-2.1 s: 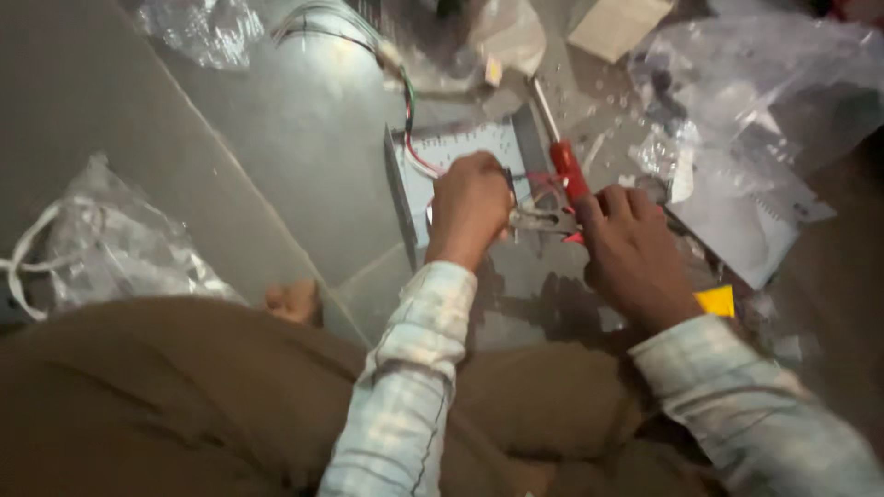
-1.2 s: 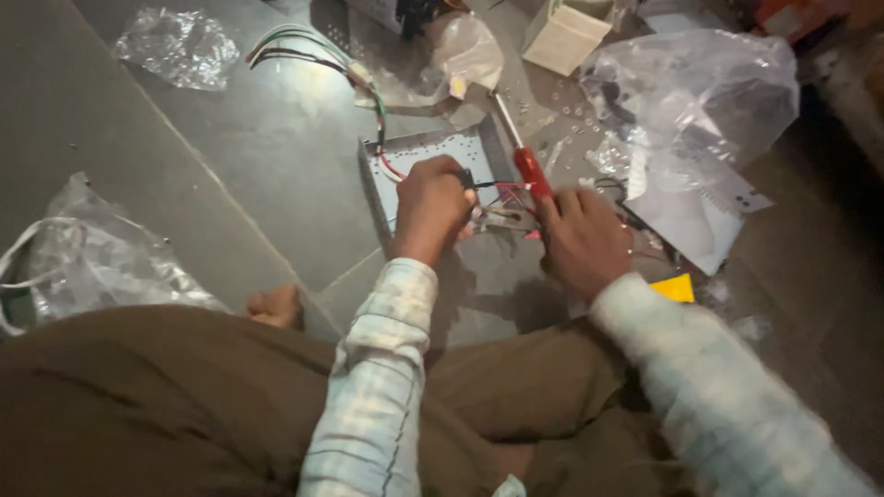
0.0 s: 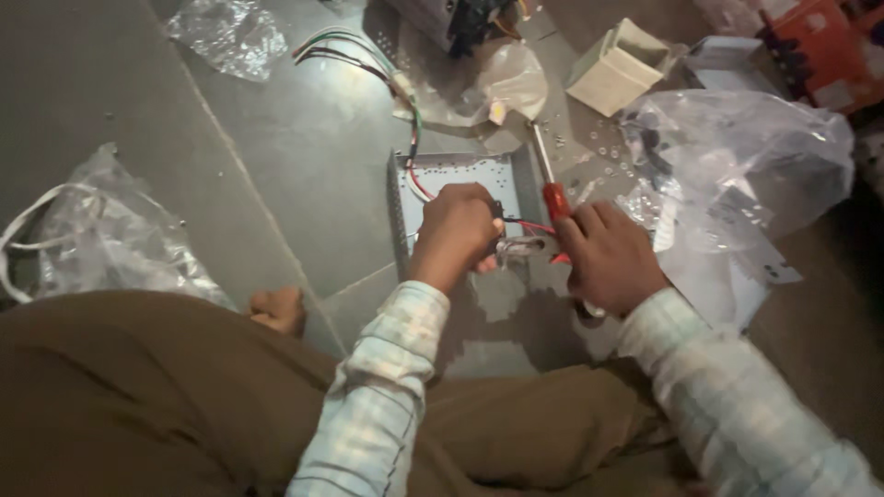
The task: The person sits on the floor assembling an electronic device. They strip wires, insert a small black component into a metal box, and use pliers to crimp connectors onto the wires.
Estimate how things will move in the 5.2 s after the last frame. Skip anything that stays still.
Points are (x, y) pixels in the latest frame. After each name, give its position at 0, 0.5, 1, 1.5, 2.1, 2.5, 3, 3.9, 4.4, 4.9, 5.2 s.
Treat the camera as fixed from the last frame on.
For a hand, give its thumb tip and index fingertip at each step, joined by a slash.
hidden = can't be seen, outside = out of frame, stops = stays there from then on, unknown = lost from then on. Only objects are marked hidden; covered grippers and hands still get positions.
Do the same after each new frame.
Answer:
red-handled pliers: (552, 244) (563, 261) (558, 271) (540, 285) (552, 295) (557, 255) (563, 260) (554, 249) (552, 252) (553, 267) (552, 242)
small black component with wires: (496, 215) (513, 238) (508, 224) (512, 226) (518, 227) (514, 227) (515, 226) (516, 224) hidden hidden hidden
left hand: (500, 221)/(494, 227) (509, 246)/(498, 239) (507, 229)/(495, 225) (507, 239)/(499, 235) (513, 236)/(500, 228) (511, 241)/(498, 236) (511, 234)/(502, 226) (507, 232)/(505, 230) (501, 243)/(498, 239) (498, 223)/(506, 233) (500, 234)/(510, 241)
right hand: (574, 273)/(562, 235) (584, 279)/(573, 244) (578, 297)/(570, 265) (559, 321)/(563, 290) (567, 325)/(568, 287) (588, 273)/(571, 236) (586, 276)/(573, 236) (576, 273)/(562, 231) (580, 274)/(558, 227) (580, 285)/(568, 248) (572, 248)/(555, 214)

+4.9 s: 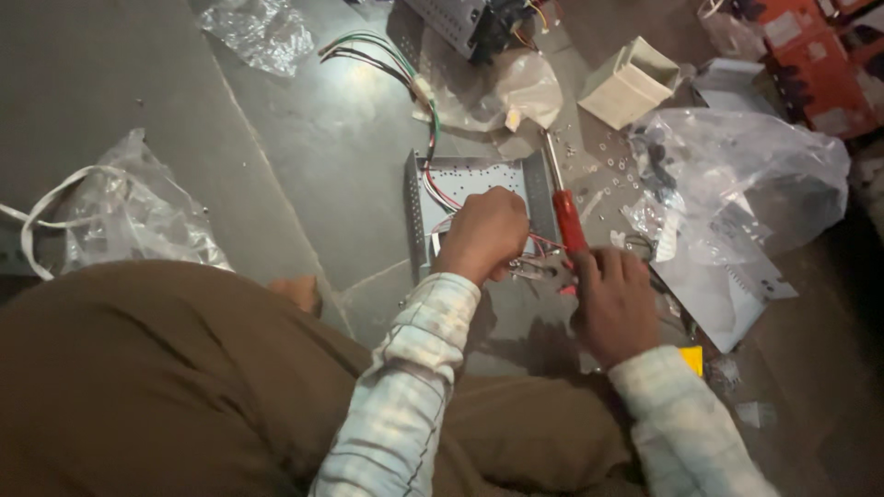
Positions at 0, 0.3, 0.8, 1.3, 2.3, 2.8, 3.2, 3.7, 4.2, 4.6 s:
red-handled pliers: (561, 276) (561, 252) (563, 251) (556, 272) (605, 296) (590, 274) (549, 268) (537, 270) (539, 277) (530, 283)
small black component with wires: hidden hidden hidden (521, 220) (505, 212) (489, 231) (490, 232) (489, 234) (493, 228) (489, 239)
left hand: (512, 228)/(518, 239) (512, 239)/(521, 247) (519, 235)/(522, 239) (520, 221)/(520, 215) (519, 182)/(506, 191) (511, 196)/(497, 202) (506, 199)/(507, 204) (505, 195)/(519, 210) (506, 163)/(498, 191) (523, 173)/(515, 204)
right hand: (585, 296)/(577, 259) (581, 259)/(567, 224) (590, 265)/(569, 222) (573, 294)/(572, 259) (608, 290)/(591, 277) (568, 310)/(562, 268) (583, 303)/(572, 245) (567, 305)/(557, 249) (555, 320)/(560, 263) (543, 320)/(546, 265)

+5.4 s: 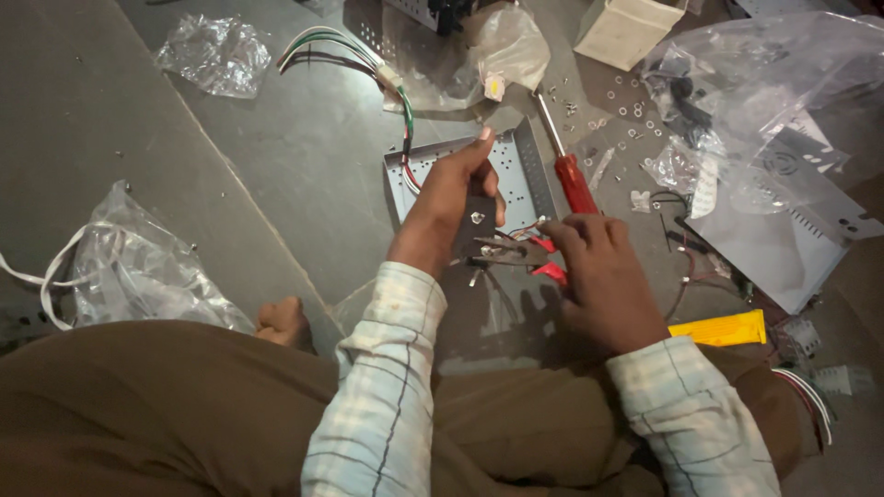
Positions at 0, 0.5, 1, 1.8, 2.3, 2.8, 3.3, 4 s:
red-handled pliers: (536, 255) (534, 261) (539, 262) (643, 216) (615, 216) stops
small black component with wires: (478, 221) (482, 219) (478, 215) (489, 223) (513, 259) (515, 262) (549, 283) (553, 267)
left hand: (485, 131)/(486, 184) (506, 134)/(505, 200) (474, 151)/(491, 188) (488, 145)/(489, 175) (493, 236)/(480, 232) (513, 288)/(508, 250) (493, 294)/(495, 280) (519, 285)/(514, 253)
right hand: (558, 287)/(547, 226) (554, 295)/(550, 243) (554, 300)/(554, 253) (629, 240)/(657, 217) (551, 254)/(550, 260) (531, 240)/(527, 241) (575, 257)/(550, 264) (570, 283)/(559, 270)

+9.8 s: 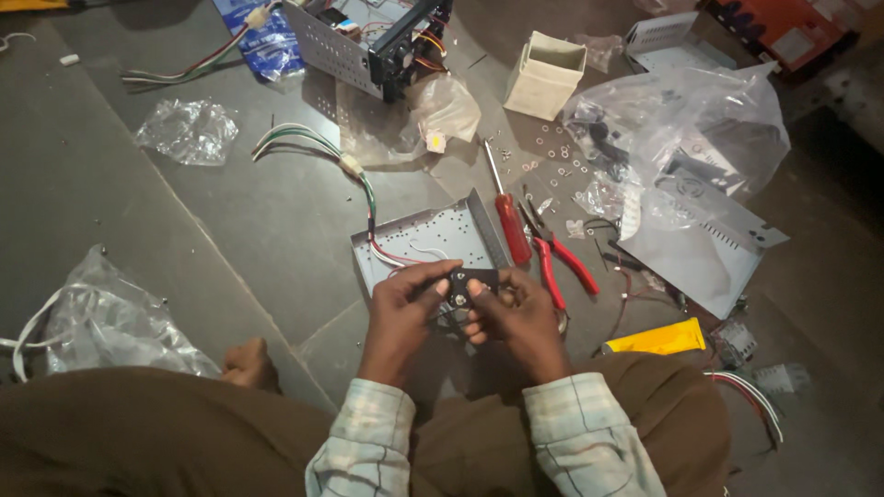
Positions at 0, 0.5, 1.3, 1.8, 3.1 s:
small black component with wires: (471, 287) (469, 302) (455, 297) (455, 281) (477, 262)
left hand: (449, 289)/(455, 267) (444, 303)/(450, 281) (462, 302)/(442, 270) (459, 281)/(445, 252) (488, 255)/(476, 235)
right hand: (477, 288)/(479, 286) (476, 304)/(477, 299) (463, 305)/(462, 304) (458, 314)/(457, 283) (560, 201)/(571, 195)

